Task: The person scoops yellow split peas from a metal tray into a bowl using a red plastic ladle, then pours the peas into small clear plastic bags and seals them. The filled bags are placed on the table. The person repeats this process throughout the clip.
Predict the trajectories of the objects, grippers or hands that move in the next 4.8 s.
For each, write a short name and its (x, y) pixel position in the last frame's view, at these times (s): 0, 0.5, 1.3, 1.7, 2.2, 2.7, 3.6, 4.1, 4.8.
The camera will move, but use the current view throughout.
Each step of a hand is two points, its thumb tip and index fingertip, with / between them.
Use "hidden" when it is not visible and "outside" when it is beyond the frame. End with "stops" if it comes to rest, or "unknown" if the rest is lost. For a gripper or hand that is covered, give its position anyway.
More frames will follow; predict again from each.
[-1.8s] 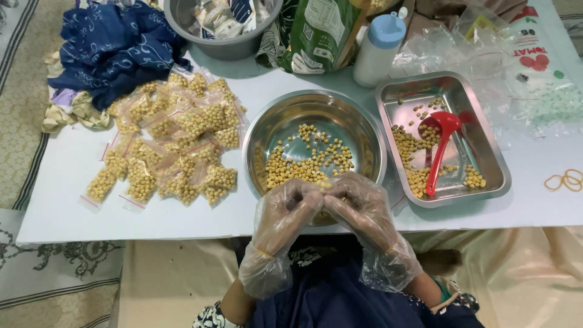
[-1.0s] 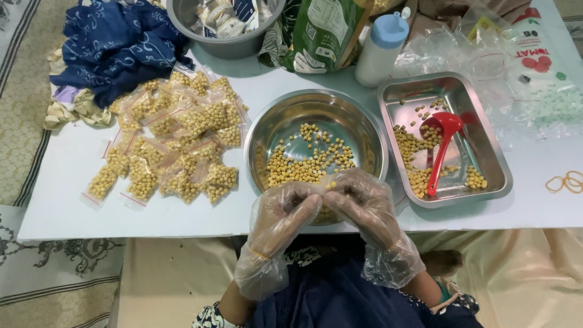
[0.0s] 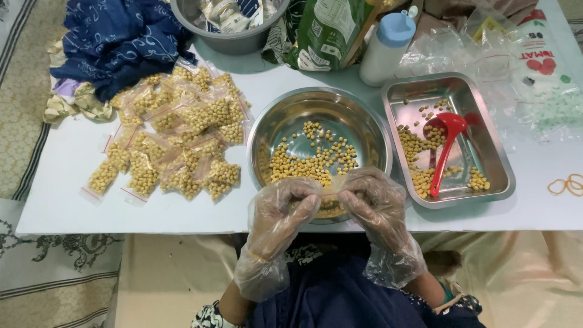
small clear zip bag filled with peas: (330, 200) (325, 197) (322, 189) (297, 192) (231, 214) (210, 207) (191, 165) (202, 178) (202, 178)
left hand: (318, 195)/(318, 195) (323, 203)/(323, 202) (330, 202)/(316, 169) (311, 208)/(291, 172) (240, 226)/(216, 198) (220, 230)/(208, 214) (211, 201)/(198, 174) (217, 197)/(217, 185) (335, 216)/(340, 209)
right hand: (339, 193)/(345, 194) (329, 200)/(332, 198) (309, 202)/(317, 189) (291, 196)/(300, 199) (247, 216)/(248, 186) (244, 234)/(223, 213) (223, 194)/(202, 177) (247, 246)/(225, 231) (358, 232)/(364, 207)

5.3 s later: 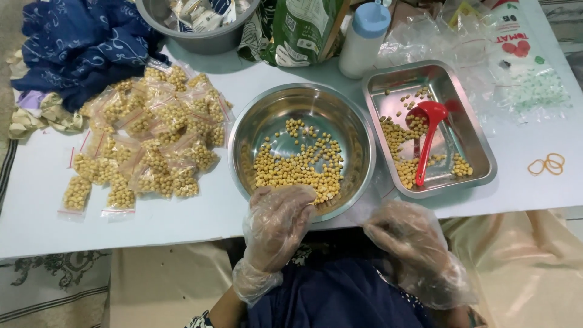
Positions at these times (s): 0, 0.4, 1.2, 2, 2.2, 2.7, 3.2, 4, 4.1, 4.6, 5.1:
small clear zip bag: (369, 221) (328, 190) (308, 189) (314, 198) (312, 196) (310, 192) (303, 200) (291, 199) (284, 197) (263, 188) (286, 186)
left hand: (312, 207)/(312, 197) (344, 206)/(320, 168) (311, 191)/(306, 165) (312, 203)/(303, 206) (313, 203)/(302, 206) (309, 195)/(298, 200) (323, 226)/(318, 181) (305, 219)/(298, 189) (296, 214)/(290, 185) (276, 208)/(266, 176) (304, 202)/(296, 174)
right hand: (365, 238)/(362, 228) (344, 194)/(344, 196) (319, 188)/(322, 189) (326, 196)/(325, 190) (321, 199)/(317, 199) (315, 193)/(313, 192) (318, 195)/(306, 200) (316, 195)/(297, 198) (322, 179)/(303, 181) (278, 180)/(261, 149) (321, 193)/(313, 185)

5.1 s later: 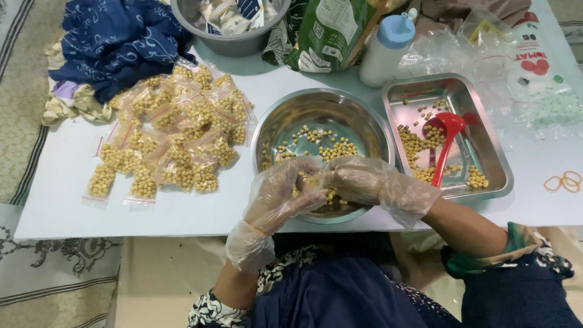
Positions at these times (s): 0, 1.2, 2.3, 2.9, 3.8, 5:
small clear zip bag: (308, 182) (319, 181) (322, 179) (323, 181) (320, 182) (317, 184)
left hand: (325, 198)/(318, 171) (343, 202)/(330, 165) (339, 200)/(326, 169) (336, 202)/(326, 171) (337, 199)/(327, 170) (329, 206)/(317, 173)
right hand: (336, 193)/(328, 185) (338, 197)/(325, 163) (336, 199)/(326, 153) (339, 172)/(330, 167) (319, 195)/(323, 173) (326, 204)/(322, 177)

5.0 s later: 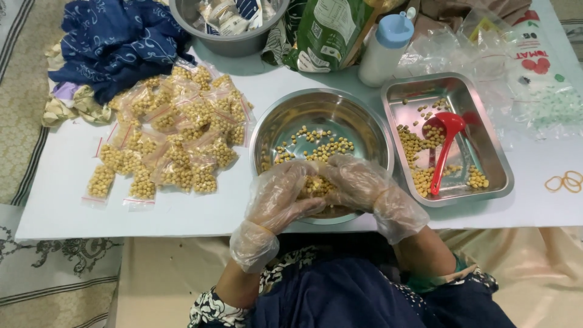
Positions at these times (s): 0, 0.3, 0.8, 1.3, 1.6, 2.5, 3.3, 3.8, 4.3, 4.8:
small clear zip bag: (314, 184) (311, 186) (311, 186) (315, 180) (326, 172) (330, 165) (331, 183) stops
left hand: (327, 205)/(314, 172) (326, 204)/(316, 172) (331, 205)/(314, 176) (332, 198)/(320, 160) (335, 189)/(335, 166) (333, 173)/(329, 170) (334, 183)/(321, 192) (328, 172)/(325, 184) (329, 176)/(325, 189) (333, 178)/(326, 181)
right hand: (324, 204)/(321, 177) (330, 193)/(326, 181) (314, 185)/(302, 174) (323, 176)/(316, 167) (333, 165)/(335, 152) (325, 168)/(334, 162) (327, 180)/(340, 178) (338, 169)/(340, 177) (331, 174)/(336, 181) (326, 180)/(333, 181)

